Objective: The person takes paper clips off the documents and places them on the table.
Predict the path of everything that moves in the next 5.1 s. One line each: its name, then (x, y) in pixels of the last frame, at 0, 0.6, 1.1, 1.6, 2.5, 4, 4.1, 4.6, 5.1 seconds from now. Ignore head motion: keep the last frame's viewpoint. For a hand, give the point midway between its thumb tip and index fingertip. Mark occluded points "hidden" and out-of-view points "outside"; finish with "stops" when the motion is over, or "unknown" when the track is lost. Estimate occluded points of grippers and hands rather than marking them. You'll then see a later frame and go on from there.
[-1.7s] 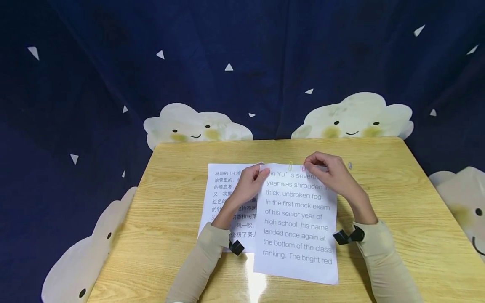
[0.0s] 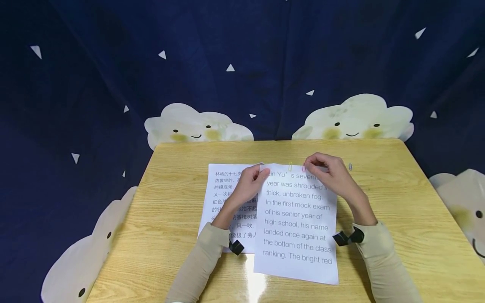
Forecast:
pink paper clip: (304, 167) (305, 166) (308, 166) (310, 166) (320, 164) (336, 164) (337, 165) (340, 168) (342, 172)
right hand: (307, 166) (309, 165) (312, 164) (314, 164) (325, 161) (339, 161) (339, 161) (342, 164) (343, 170)

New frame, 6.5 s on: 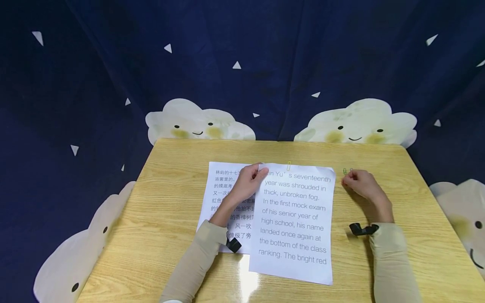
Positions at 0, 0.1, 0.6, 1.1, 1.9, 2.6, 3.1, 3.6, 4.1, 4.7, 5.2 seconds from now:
right hand: (345, 181) (345, 181) (347, 180) (347, 180) (348, 183) (351, 182) (346, 169) (337, 162) (326, 161) (312, 165) (307, 168)

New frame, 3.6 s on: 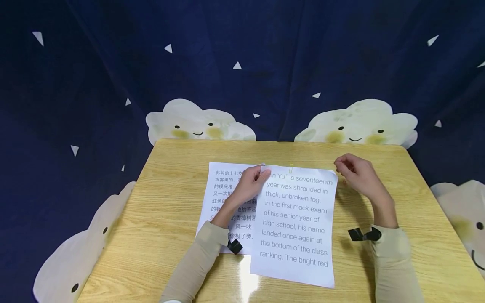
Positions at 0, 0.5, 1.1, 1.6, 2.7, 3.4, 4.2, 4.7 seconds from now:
yellow paper clip: (290, 170) (290, 170) (290, 170) (290, 170) (299, 175) (301, 174) (301, 174) (306, 167)
left hand: (272, 176) (274, 176) (276, 177) (279, 178) stops
right hand: (338, 163) (327, 162) (313, 166) (308, 169) (303, 175) (304, 175) (304, 174) (308, 168)

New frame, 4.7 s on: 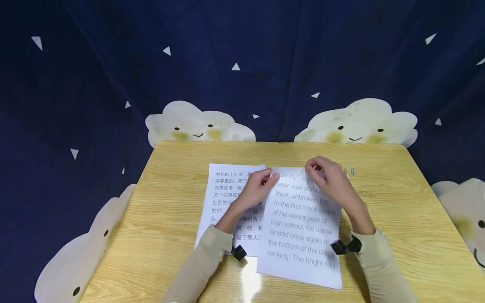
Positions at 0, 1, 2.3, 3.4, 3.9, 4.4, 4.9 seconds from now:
yellow paper clip: (305, 167) (308, 165) (309, 165) (315, 164) (320, 164) (329, 163) (335, 163)
right hand: (308, 168) (311, 165) (312, 165) (318, 163) (324, 162) (333, 160) (338, 159)

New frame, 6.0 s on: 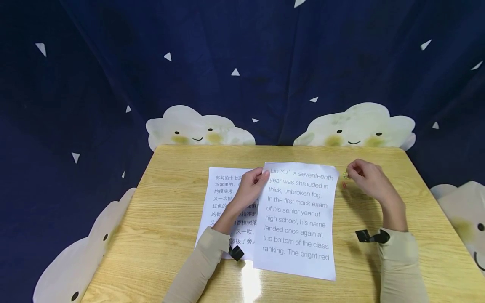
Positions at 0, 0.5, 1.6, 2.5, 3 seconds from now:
yellow paper clip: (346, 174) (352, 179) (352, 185) hidden hidden
English text document: (297, 218) (297, 218) (296, 217) (296, 211) (309, 212)
right hand: (350, 169) (355, 178) (360, 184) (329, 170) (325, 177)

